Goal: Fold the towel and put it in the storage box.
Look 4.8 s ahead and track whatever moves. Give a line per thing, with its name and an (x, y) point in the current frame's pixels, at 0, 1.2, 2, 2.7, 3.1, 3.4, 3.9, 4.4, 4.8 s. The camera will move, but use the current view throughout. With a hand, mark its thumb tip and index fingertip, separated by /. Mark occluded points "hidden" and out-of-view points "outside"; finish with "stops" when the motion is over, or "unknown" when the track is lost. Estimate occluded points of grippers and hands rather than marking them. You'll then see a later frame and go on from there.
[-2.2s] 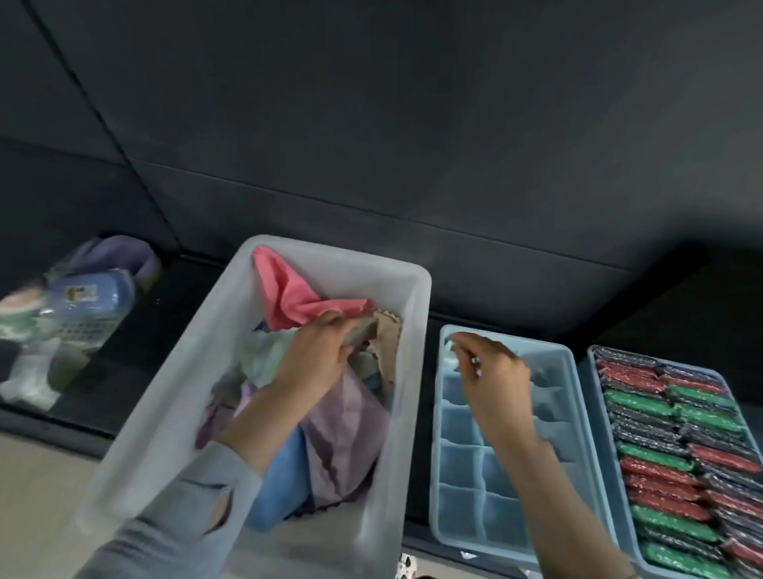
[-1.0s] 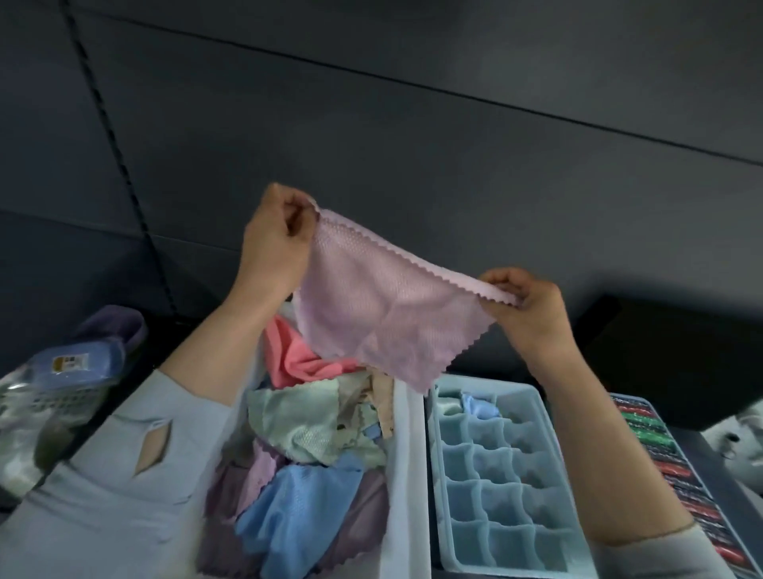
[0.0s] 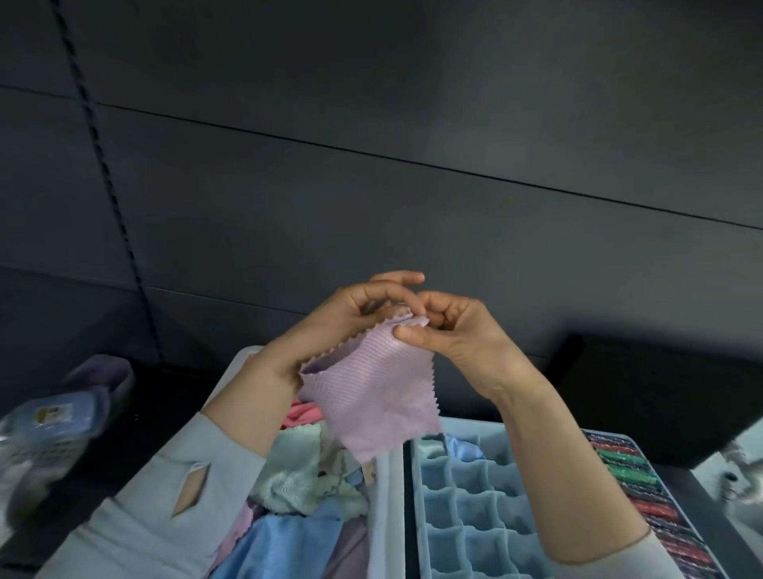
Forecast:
lilac-pink cloth: (379, 388) (401, 349) (402, 352) (402, 353) (395, 350) (411, 414) (420, 378) (393, 365) (413, 373)
left hand: (415, 317)/(428, 311) (402, 289)/(403, 290) (373, 274)/(363, 278) (405, 293)/(405, 284) (376, 270)/(382, 271) (400, 380)/(403, 373) (398, 334)/(414, 332) (395, 344)/(391, 349) (412, 358)/(411, 350)
right hand: (396, 333)/(390, 312) (412, 286)/(414, 297) (452, 280)/(453, 287) (430, 307)/(410, 291) (403, 358)/(394, 349) (414, 370)/(403, 370) (443, 348)/(436, 357) (406, 387)/(399, 351) (421, 353)/(420, 360)

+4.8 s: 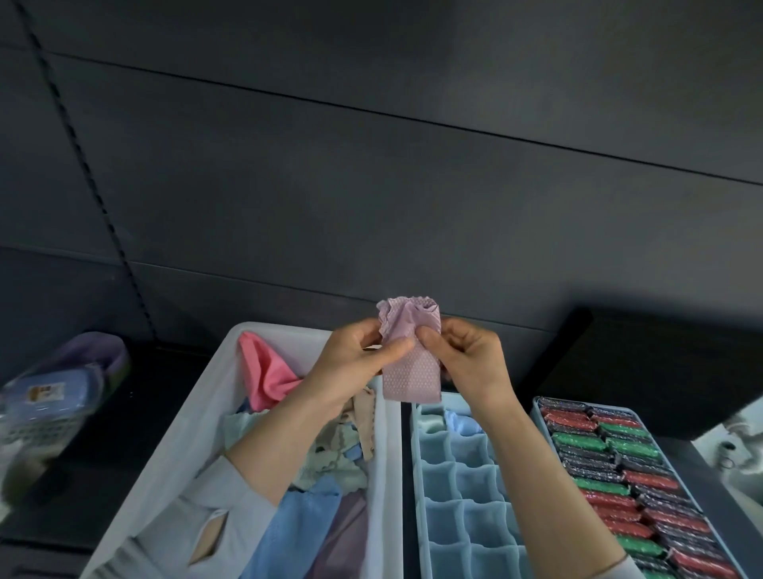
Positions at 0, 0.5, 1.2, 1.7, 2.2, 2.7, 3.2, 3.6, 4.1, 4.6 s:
lilac-pink cloth: (410, 351) (408, 360) (401, 377) (450, 438) (520, 422) (489, 418) (482, 419) (487, 422) (493, 425) (493, 425)
pale green cloth: (309, 466) (309, 466) (309, 466) (309, 466) (309, 466) (309, 466) (309, 466) (309, 466) (253, 423) (222, 419)
left hand: (409, 335)/(409, 327) (397, 325)/(409, 333) (379, 359)/(396, 355) (441, 447)/(453, 416) (458, 434)/(466, 407) (445, 423)/(458, 404) (445, 431)/(454, 414) (357, 396)/(371, 373) (264, 420)/(265, 391) (287, 406)/(283, 398)
right hand: (419, 330)/(418, 337) (435, 343)/(424, 345) (430, 383)/(408, 363) (449, 454)/(451, 445) (529, 430)/(525, 414) (514, 450)/(506, 432) (495, 427)/(484, 426) (461, 404)/(447, 398) (324, 423)/(319, 399) (323, 403)/(332, 408)

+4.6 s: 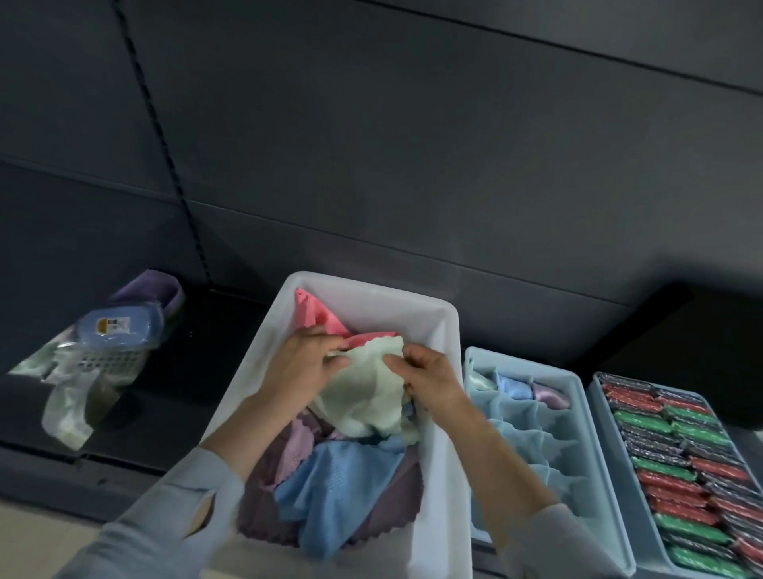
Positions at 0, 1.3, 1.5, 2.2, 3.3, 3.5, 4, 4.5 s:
pale green cloth: (361, 388) (507, 339) (486, 336) (476, 328) (482, 305) (507, 295) (456, 329) (455, 311)
left hand: (350, 361)/(346, 353) (391, 207)/(408, 203) (430, 226)/(454, 222) (471, 241)/(474, 238) (476, 231)/(460, 237) (490, 246)/(480, 219) (494, 240)/(491, 243) (486, 236)/(481, 232)
right hand: (385, 361)/(396, 368) (594, 271)/(573, 269) (527, 283)/(524, 281) (501, 255)/(505, 252) (535, 240)/(537, 238) (535, 237)/(533, 235) (516, 284)/(505, 271) (483, 297)/(494, 297)

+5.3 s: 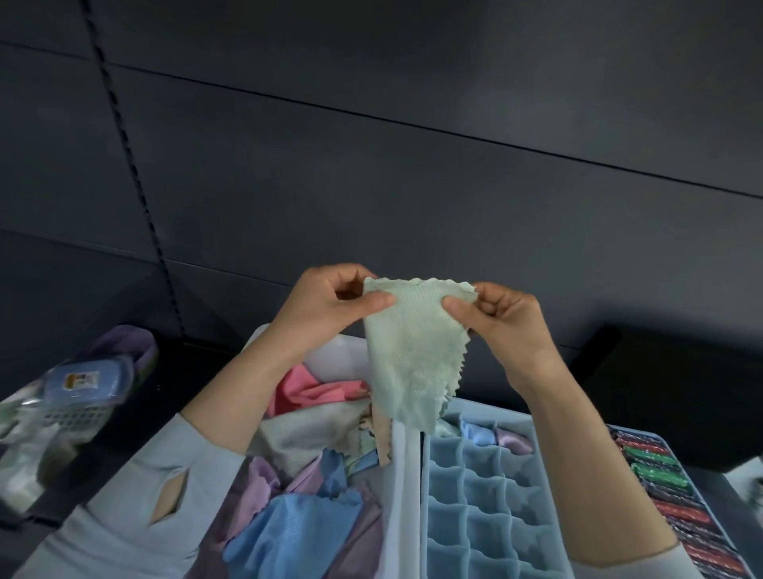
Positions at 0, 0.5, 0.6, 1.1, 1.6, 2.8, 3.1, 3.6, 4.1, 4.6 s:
pale green cloth: (417, 346) (402, 343) (398, 342) (393, 344) (442, 338) (419, 355) (425, 349) (436, 347) (433, 332) (424, 353)
left hand: (391, 300)/(384, 297) (422, 275)/(410, 286) (429, 275)/(419, 287) (406, 299)/(412, 292) (436, 365)/(434, 348) (384, 319)/(400, 312) (391, 318)/(399, 314) (422, 347)/(414, 297) (404, 340)/(421, 327) (416, 325)/(417, 322)
right hand: (445, 301)/(447, 305) (423, 285)/(423, 294) (426, 285)/(417, 287) (437, 302)/(431, 283) (464, 280)/(457, 272) (447, 334)/(423, 320) (461, 311)/(444, 280) (463, 308)/(454, 286) (446, 327)/(439, 323) (438, 336)/(426, 328)

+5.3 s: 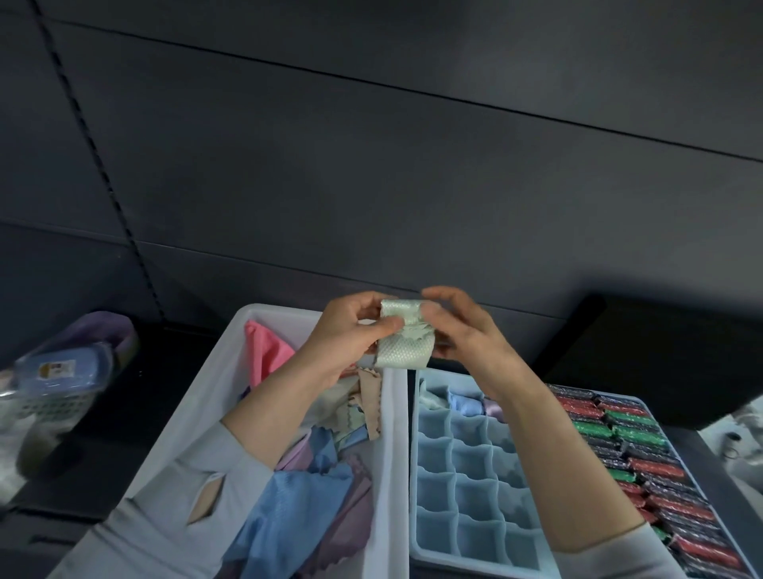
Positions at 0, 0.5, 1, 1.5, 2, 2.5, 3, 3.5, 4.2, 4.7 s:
pale green cloth: (405, 334) (440, 356) (530, 427) (437, 414) (433, 412) (428, 418) (428, 421) stops
light grey cloth: (329, 404) (329, 404) (329, 404) (329, 404) (329, 404) (329, 404) (324, 361) (228, 295) (200, 363) (320, 337)
left hand: (402, 321)/(402, 306) (424, 351)/(427, 334) (445, 407)/(450, 382) (412, 410)/(414, 390) (419, 410)/(417, 394) (417, 464)/(407, 453) (275, 414)/(273, 381) (301, 366)/(288, 359) (347, 328)/(354, 280) (355, 273)/(355, 265)
right hand: (424, 310)/(417, 299) (472, 360)/(442, 336) (532, 440)/(533, 431) (444, 420)/(438, 412) (427, 422)/(433, 412) (429, 420)/(426, 410) (366, 387)/(345, 368) (359, 341)/(368, 349) (371, 319)/(396, 327) (413, 289)/(412, 284)

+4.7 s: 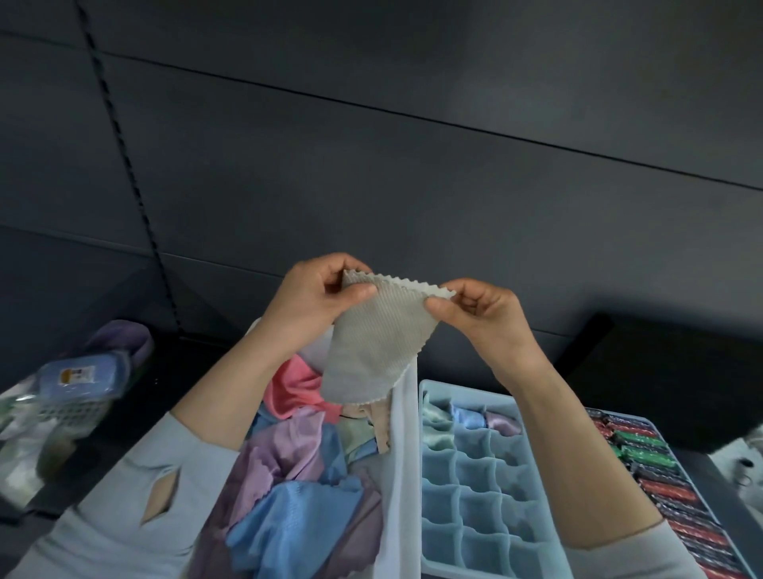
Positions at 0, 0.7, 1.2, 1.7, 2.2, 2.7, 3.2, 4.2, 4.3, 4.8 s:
light grey cloth: (379, 337) (401, 364) (410, 354) (416, 313) (408, 337) (432, 319) (423, 336) (404, 307) (405, 308) (411, 309)
left hand: (374, 287)/(375, 280) (397, 299)/(407, 289) (401, 287)/(413, 268) (398, 304)/(406, 301) (406, 311)/(400, 319) (399, 317)/(412, 307) (396, 295)/(413, 284) (390, 312)/(401, 299) (392, 311)/(402, 301) (406, 337)/(421, 311)
right hand: (429, 304)/(429, 299) (405, 305)/(414, 250) (406, 301)/(431, 254) (431, 265)/(427, 248) (446, 260)/(428, 283) (443, 317)/(432, 311) (444, 300)/(431, 265) (431, 350)/(420, 302) (419, 347)/(414, 312) (424, 318)/(437, 321)

